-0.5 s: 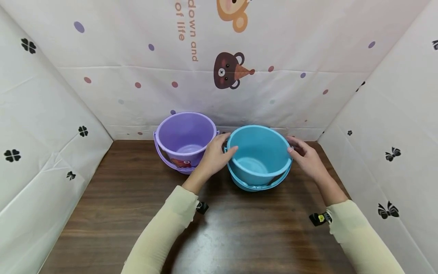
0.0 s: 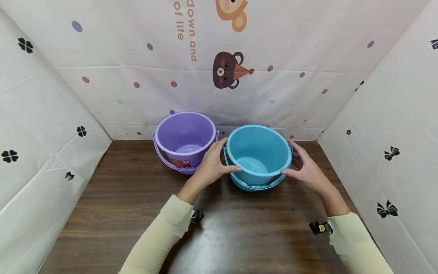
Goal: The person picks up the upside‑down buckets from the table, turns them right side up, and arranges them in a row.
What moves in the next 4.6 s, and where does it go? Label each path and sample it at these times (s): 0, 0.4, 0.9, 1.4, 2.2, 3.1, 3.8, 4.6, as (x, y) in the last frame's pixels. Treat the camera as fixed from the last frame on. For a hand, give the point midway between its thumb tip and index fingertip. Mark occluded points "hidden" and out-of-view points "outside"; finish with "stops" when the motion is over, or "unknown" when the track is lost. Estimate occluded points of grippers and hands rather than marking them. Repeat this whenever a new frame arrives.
blue plastic bucket: (258, 158) (258, 157) (258, 150) (258, 145) stops
left hand: (236, 153) (237, 153) (238, 145) (240, 138) (241, 135) unknown
right hand: (289, 155) (286, 156) (286, 146) (284, 139) stops

